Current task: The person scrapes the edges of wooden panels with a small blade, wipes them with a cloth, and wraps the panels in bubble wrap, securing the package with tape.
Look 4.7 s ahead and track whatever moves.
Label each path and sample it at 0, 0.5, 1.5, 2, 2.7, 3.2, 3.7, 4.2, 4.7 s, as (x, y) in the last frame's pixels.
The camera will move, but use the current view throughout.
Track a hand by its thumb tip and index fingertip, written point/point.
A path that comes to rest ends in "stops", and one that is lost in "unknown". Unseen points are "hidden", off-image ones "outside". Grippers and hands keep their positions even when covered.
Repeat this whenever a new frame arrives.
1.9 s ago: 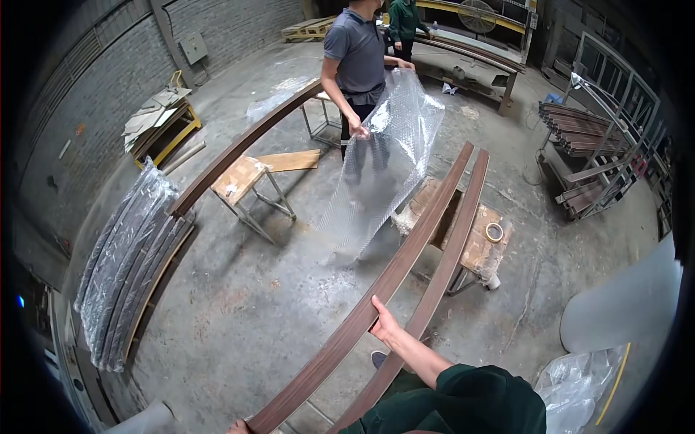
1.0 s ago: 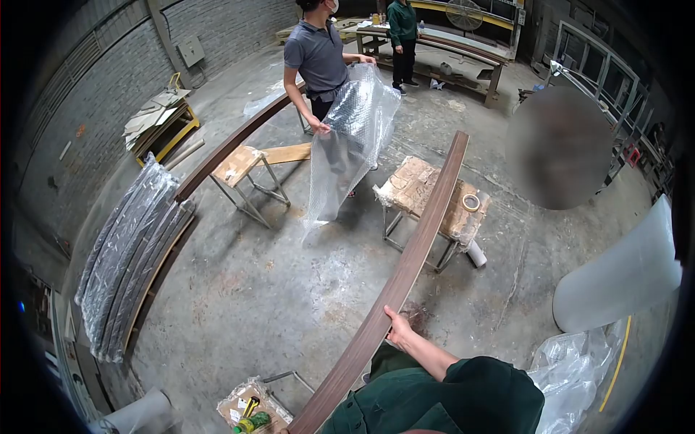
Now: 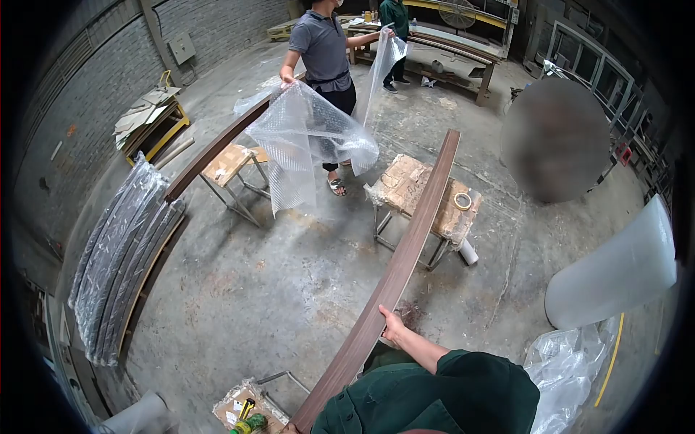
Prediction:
off-white wiping cloth: hidden hidden hidden hidden hidden (300, 429) (327, 371) (344, 361) (401, 278)
left hand: (302, 422)/(295, 421) (304, 428)/(294, 424) (302, 416)/(294, 413) (305, 416)/(296, 413) (309, 416)/(297, 414) (291, 413)/(284, 411) (319, 375)/(310, 367) (336, 354)/(327, 350) (374, 298)/(365, 293)
right hand: (378, 306)/(375, 310) (371, 307)/(371, 314) (365, 304)/(371, 319) (365, 313)/(377, 320) (362, 311)/(370, 316) (365, 324)/(372, 329) (340, 349)/(331, 357) (356, 345)/(353, 338) (411, 265)/(403, 261)

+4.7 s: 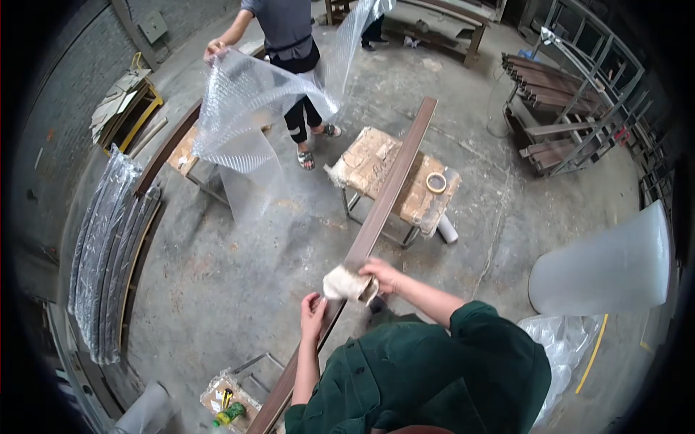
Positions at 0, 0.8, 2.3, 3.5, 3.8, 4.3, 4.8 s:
off-white wiping cloth: (350, 285) (380, 226) (410, 172) (276, 374) (261, 401) (255, 433) (310, 335)
left hand: (321, 305)/(314, 298) (350, 297)/(329, 285) (382, 198)/(376, 194) outside outside outside outside
right hand: (360, 272)/(353, 265) (366, 241)/(367, 220) (399, 182)/(392, 164) (285, 419)/(265, 420) outside outside (297, 384)/(279, 376)

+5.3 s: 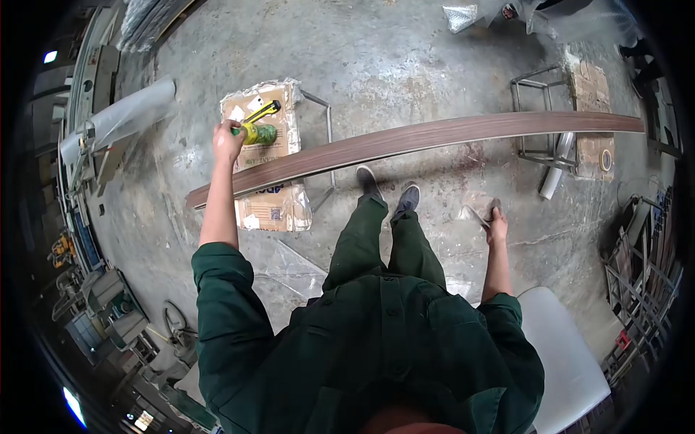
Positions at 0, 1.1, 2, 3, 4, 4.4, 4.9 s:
long brown wooden panel: (424, 136) (424, 136) (506, 149) (330, 161) stops
long brown wooden panel: (388, 149) (388, 149) (496, 141) hidden hidden hidden hidden
off-white wiping cloth: (478, 216) (434, 122) (434, 122) (434, 122) hidden hidden hidden
green plastic bottle: (255, 133) (413, 109) (414, 115) stops
long bubble wrap sheet: (565, 20) (565, 20) (565, 20) outside (486, 77) (461, 114) (322, 160)
left hand: (242, 130)/(236, 127) (412, 114)/(411, 109) (452, 138)/(454, 129) outside (382, 121)/(356, 88) (276, 140)/(275, 138) (250, 275)/(250, 269)
right hand: (495, 207)/(492, 205) (466, 174)/(462, 177) (555, 136)/(539, 131) (536, 103)/(529, 99) (428, 205)/(418, 182) (445, 246)/(450, 223) (287, 286)/(291, 271)

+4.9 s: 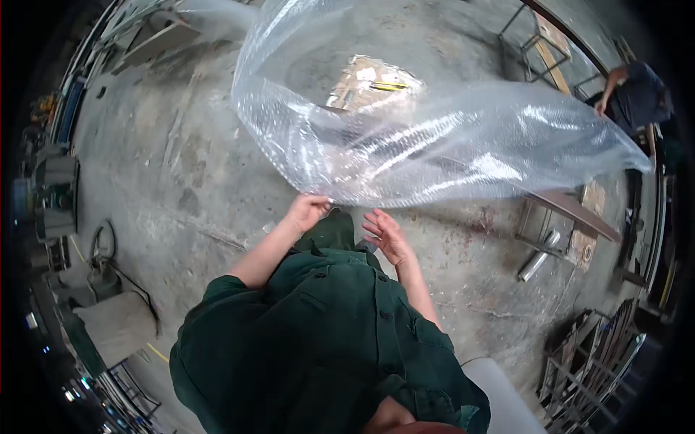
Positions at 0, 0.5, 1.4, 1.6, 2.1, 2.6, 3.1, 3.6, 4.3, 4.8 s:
long bubble wrap sheet: (434, 141) (407, 150) (414, 133) (406, 124) (396, 141) (351, 150) (338, 108) (373, 118) (381, 128) (392, 146)
roll of masking tape: hidden hidden outside outside outside outside (217, 6) (239, 42) (275, 31) (267, 55)
left hand: (324, 195)/(326, 190) (225, 206)/(230, 204) (159, 35)/(160, 34) (167, 12)/(167, 11) outside outside (228, 4)/(252, 6) (245, 69)/(253, 64) (276, 63)/(290, 67) (277, 81)/(277, 82)
right hand: (382, 216)/(376, 210) (339, 164)/(336, 163) (308, 121)/(317, 126) (273, 117)/(290, 122) (249, 131)/(253, 134) (227, 143)/(228, 142) (215, 100)/(223, 99) (237, 123)/(247, 134) (261, 96)/(269, 96) (257, 142)/(269, 139)

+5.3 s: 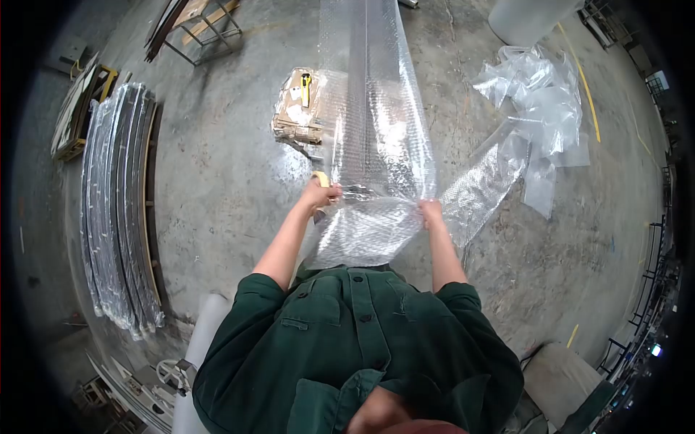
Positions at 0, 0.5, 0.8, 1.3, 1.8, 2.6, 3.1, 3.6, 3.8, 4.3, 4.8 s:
long brown wooden panel: (361, 65) (361, 65) (361, 65) (358, 42) (360, 46) (360, 55) (360, 62) (362, 50) (361, 43) (358, 37) (349, 33)
long bubble wrap sheet: (378, 109) (368, 109) (361, 87) (370, 53) (375, 61) (375, 80) (376, 81) (374, 63) (368, 52) (359, 48) (350, 49)
roll of masking tape: (321, 182) (323, 175) (315, 172) (326, 171) (340, 169) (328, 146) (334, 158) (339, 169) (336, 165) (329, 144) (311, 136)
left hand: (340, 192)/(337, 188) (343, 177)/(338, 175) (339, 179)/(336, 178) (345, 163)/(345, 179) (346, 171)/(352, 180) (338, 163)/(335, 165) (345, 172)/(346, 172) (348, 177)/(356, 186) (345, 172)/(353, 181) (348, 150)/(343, 162) (343, 147)/(321, 154)
right hand: (417, 202)/(419, 197) (385, 167)/(398, 161) (355, 154)/(371, 163) (358, 158)/(361, 166) (375, 163)/(382, 173) (400, 159)/(401, 157) (391, 148)/(399, 140) (376, 153)/(365, 162) (373, 141)/(355, 152) (351, 132)/(340, 139) (348, 148)/(337, 155)

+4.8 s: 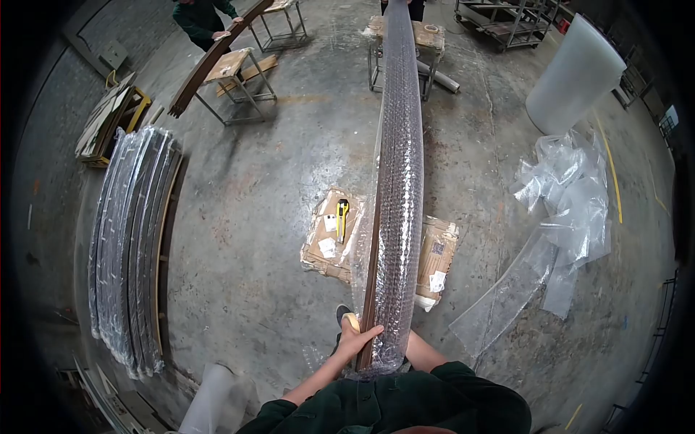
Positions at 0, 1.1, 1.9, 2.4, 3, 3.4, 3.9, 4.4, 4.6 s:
long brown wooden panel: (399, 163) (390, 221) (417, 153) (413, 167) (407, 229) (405, 230) (401, 249) stops
long bubble wrap sheet: (399, 184) (394, 240) (413, 169) (411, 190) (402, 258) stops
roll of masking tape: (351, 322) (342, 296) (389, 306) (351, 325) (357, 392) (378, 372) (376, 368) hidden hidden
left hand: (381, 327)/(356, 320) (350, 300)/(351, 294) (407, 321)/(402, 313) (377, 337)/(362, 330) (351, 378)/(361, 379) (359, 361)/(378, 358) (360, 361)/(379, 352) (361, 356)/(373, 347) (363, 350)/(374, 341)
right hand: (383, 302)/(371, 307) (397, 311)/(386, 315) (398, 291)/(419, 281) (406, 299)/(414, 278) (410, 294)/(418, 286) (409, 298)/(417, 278) stops

